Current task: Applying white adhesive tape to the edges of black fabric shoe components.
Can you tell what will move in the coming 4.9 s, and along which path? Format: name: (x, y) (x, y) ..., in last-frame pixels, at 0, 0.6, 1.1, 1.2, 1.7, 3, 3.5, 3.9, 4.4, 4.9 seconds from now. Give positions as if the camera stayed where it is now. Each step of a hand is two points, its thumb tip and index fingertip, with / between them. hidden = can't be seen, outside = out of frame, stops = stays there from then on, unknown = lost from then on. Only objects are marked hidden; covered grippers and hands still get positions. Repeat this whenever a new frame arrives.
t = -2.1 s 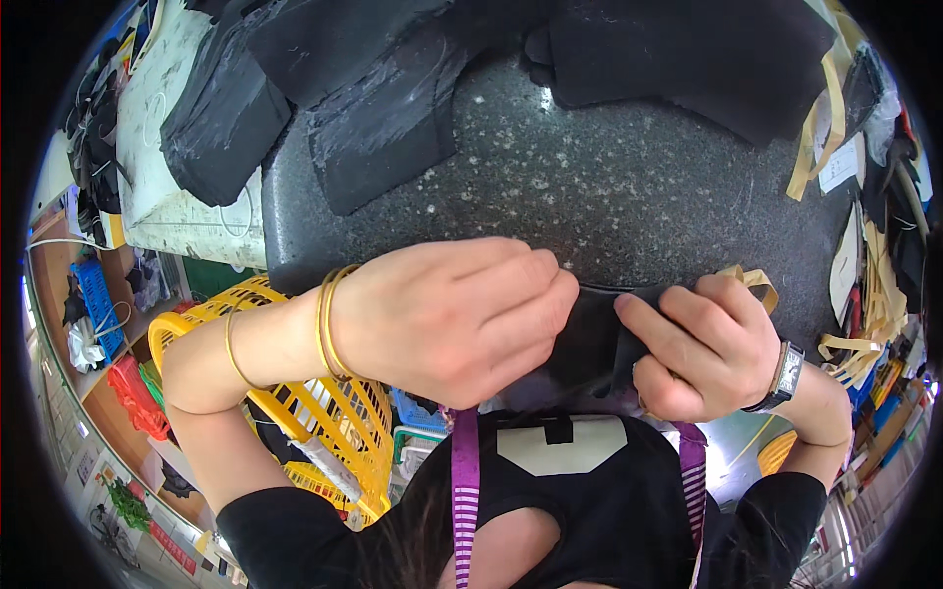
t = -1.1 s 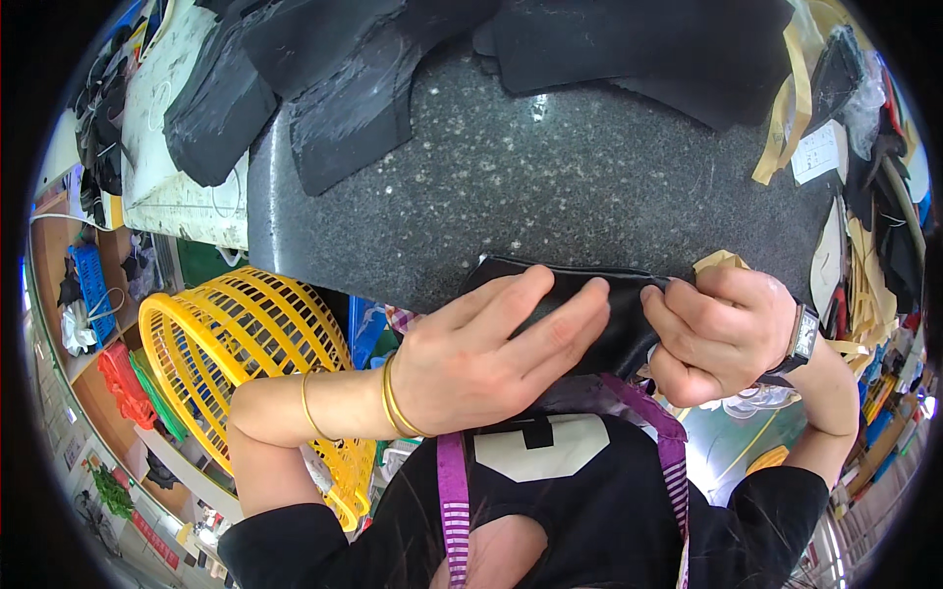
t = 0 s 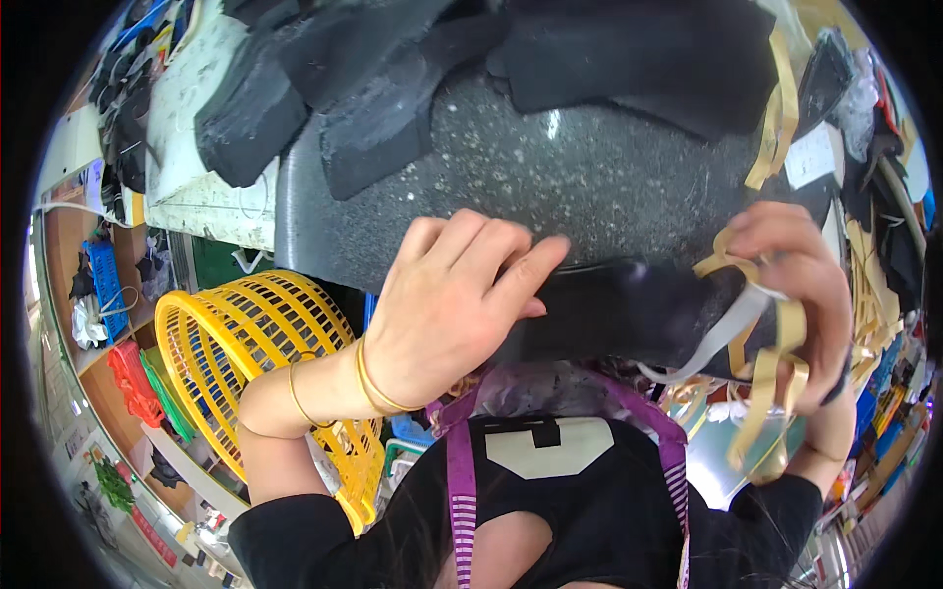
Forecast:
white adhesive tape with tan backing: (754, 306) (762, 254) (809, 264) (762, 246) (544, 263) (616, 252) (672, 247) (666, 365) (639, 274) (738, 290)
black fabric shoe piece: (604, 312) (634, 115) stops
black fabric shoe piece: (383, 115) (434, 72) (601, 290) (607, 289) (562, 305) (600, 296) (608, 292) (551, 375) (614, 311) (567, 308)
left hand: (518, 293)/(551, 245) (391, 80)/(375, 61) (573, 263)/(610, 221) (525, 315)/(554, 288) (488, 331)/(511, 291) (530, 371)/(562, 261) (553, 321)/(590, 217) (573, 327)/(541, 359) (541, 313)/(554, 302) (493, 287)/(524, 272)
right hand: (750, 373)/(758, 281) (808, 326)/(856, 170) (802, 210)/(782, 145) (760, 259)/(736, 184) (580, 276)/(527, 173) (670, 252)/(669, 244) (668, 267)/(690, 231) (665, 368)/(658, 345) (644, 310)/(639, 257) (606, 341)/(614, 343)

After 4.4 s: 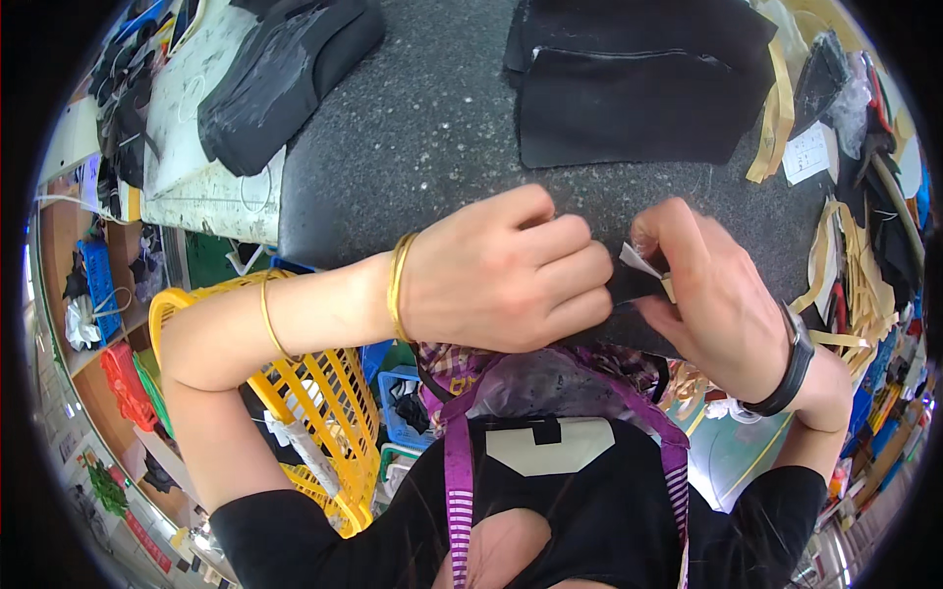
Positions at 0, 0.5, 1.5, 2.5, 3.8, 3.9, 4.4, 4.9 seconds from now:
white adhesive tape with tan backing: (642, 265) (739, 278) (660, 352) (668, 331) (798, 291) (716, 294) (603, 235) (623, 241)
black fabric shoe piece: (619, 302) (573, 301) (604, 297) (597, 308) (627, 96) stops
black fabric shoe piece: (280, 85) (280, 85) (280, 85) (280, 85) (593, 281) (598, 247) (562, 258) (588, 255)
left hand: (547, 304)/(560, 293) (498, 280)/(530, 264) (562, 333)/(582, 312) (536, 294)/(578, 239) (499, 253)/(530, 200) (557, 242)/(580, 201) (509, 326)/(526, 263) (513, 327)/(528, 270)
right hand: (649, 300)/(644, 247) (611, 332)/(621, 332) (673, 335)/(669, 347) (671, 343)/(674, 329) (804, 271)/(809, 257) (730, 299)/(732, 291) (554, 209)/(579, 221) (649, 270)/(678, 247)

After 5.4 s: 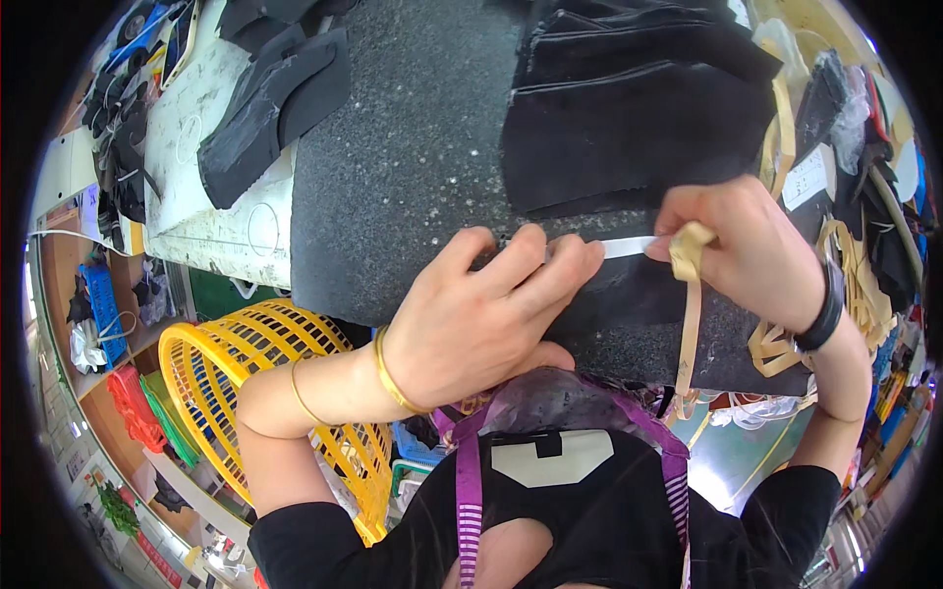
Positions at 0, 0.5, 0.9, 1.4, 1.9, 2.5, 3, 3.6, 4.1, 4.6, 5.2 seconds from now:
white adhesive tape with tan backing: (656, 247) (691, 221) (668, 377) (657, 314) (640, 364) (617, 422) (740, 303) (753, 436) (819, 332) (853, 364) (863, 316)
black fabric shoe piece: (607, 287) (627, 287) (578, 383) (615, 336) (580, 325) (578, 351) (617, 354) (607, 347) (629, 338) (634, 152) (634, 152)
black fabric shoe piece: (265, 118) (265, 118) (265, 118) (265, 118) (265, 118) (265, 118) (265, 118) (265, 118) (265, 118) (289, 98) (285, 150)
left hand: (556, 369)/(590, 257) (571, 313)/(603, 225) (574, 367)/(561, 357) (550, 331)/(577, 309) (505, 310)/(551, 290) (560, 404)/(605, 312) (546, 356)/(609, 294) (579, 371)/(608, 326) (541, 326)/(571, 294) (272, 118)/(257, 103) (280, 184)/(269, 134)
right hand: (677, 249)/(671, 234) (685, 217)/(706, 191) (674, 369)/(671, 346) (658, 309)/(654, 276) (619, 367)/(621, 365) (619, 372)/(626, 360) (672, 365)/(684, 365) (714, 378)/(745, 374) (782, 311)/(798, 286) (897, 344)/(894, 268) (894, 290)/(897, 211)

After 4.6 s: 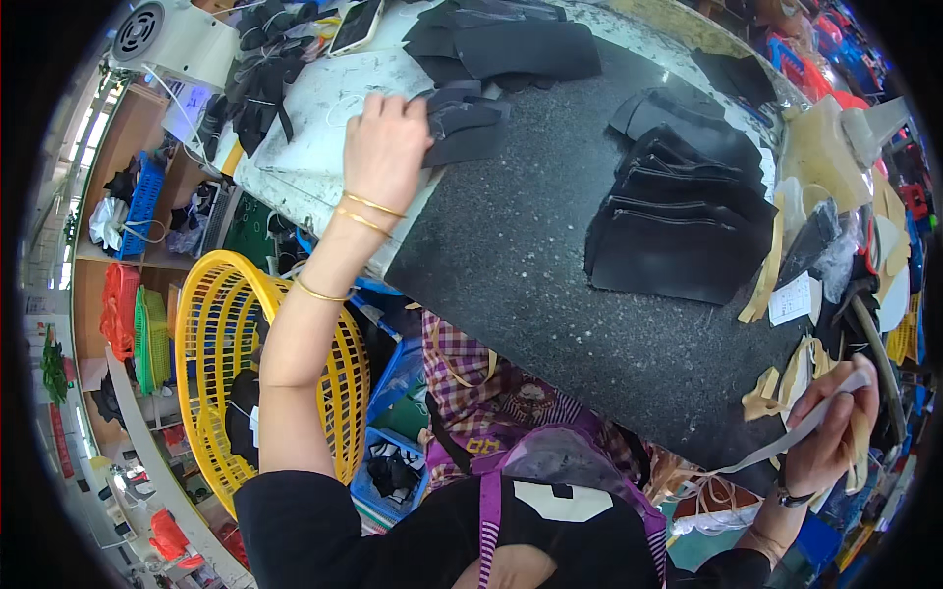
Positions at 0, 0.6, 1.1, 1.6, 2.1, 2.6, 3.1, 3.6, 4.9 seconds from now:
white adhesive tape with tan backing: (810, 421) (821, 389) (674, 381) (618, 344) (650, 362) (671, 331) (639, 362) (657, 368) (688, 447)
black fabric shoe piece: (454, 130) (484, 162) (613, 348) (605, 371) (621, 367) (639, 366) (644, 369) (612, 392) (648, 392)
left hand: (426, 136)/(421, 118) (453, 182)/(456, 146) (550, 395)/(577, 361) (542, 387)/(571, 368) (546, 394)/(570, 366) (592, 416)/(639, 336) (591, 368)/(631, 323) (585, 407)/(591, 377) (582, 422)/(628, 377)
right hand: (847, 396)/(846, 348) (843, 359)/(856, 311) (670, 361)/(673, 364) (627, 346)/(649, 351) (675, 386)/(684, 354) (679, 334)/(683, 323) (667, 394)/(673, 355) (637, 418)/(657, 368) (681, 423)/(693, 402)

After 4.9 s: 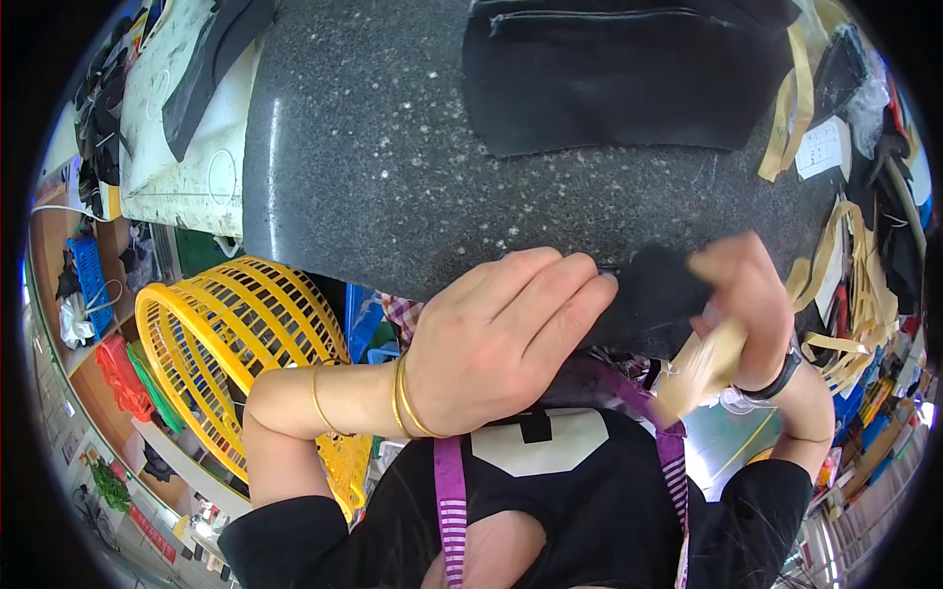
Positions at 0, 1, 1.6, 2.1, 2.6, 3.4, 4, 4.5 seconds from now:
white adhesive tape with tan backing: (701, 368) (625, 396) (734, 413) (643, 326) (659, 171) (649, 177) (591, 401) (621, 385)
black fabric shoe piece: (634, 302) (616, 321) (608, 326) (585, 325) (624, 288) (638, 288) (599, 326) (605, 320)
left hand: (550, 344)/(599, 280) (548, 402)/(592, 311) (537, 319)/(572, 284) (559, 277)/(572, 257) (542, 297)/(567, 276) (564, 284)/(565, 268) (557, 363)/(561, 323) (534, 348)/(564, 312)
right hand: (689, 326)/(703, 307) (676, 335)/(690, 338) (727, 348)/(743, 328) (650, 304)/(652, 276) (637, 227)/(631, 127) (639, 215)/(630, 146) (629, 372)/(630, 355) (640, 357)/(656, 326)

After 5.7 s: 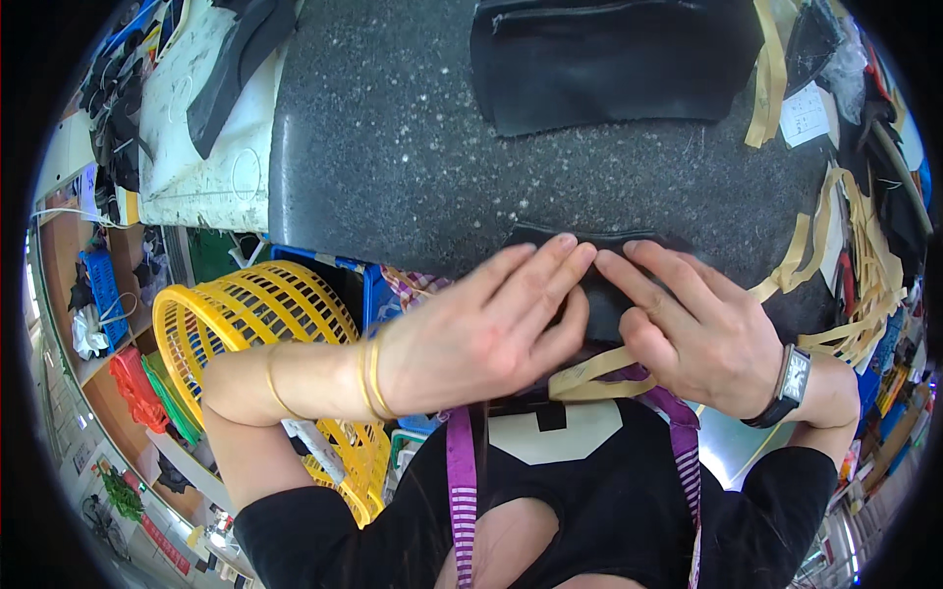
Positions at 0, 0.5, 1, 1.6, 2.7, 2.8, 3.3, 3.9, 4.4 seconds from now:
white adhesive tape with tan backing: (601, 375) (740, 323) hidden hidden (579, 221) (572, 237) (589, 179) (547, 227) (572, 254)
black fabric shoe piece: (601, 292) (613, 285) (603, 1) (602, 31) stops
black fabric shoe piece: (233, 74) (233, 74) (233, 74) (490, 181) (525, 242) (525, 242) (525, 242) (550, 261) (556, 264)
left hand: (535, 330)/(558, 292) (564, 272)/(604, 217) (556, 19)/outside (392, 157)/(391, 121) (500, 260)/(515, 202) (516, 212)/(525, 169) (483, 190)/(480, 140) (479, 297)/(515, 268) (479, 287)/(513, 266)
right hand: (643, 338)/(648, 321) (718, 298)/(743, 252) unknown

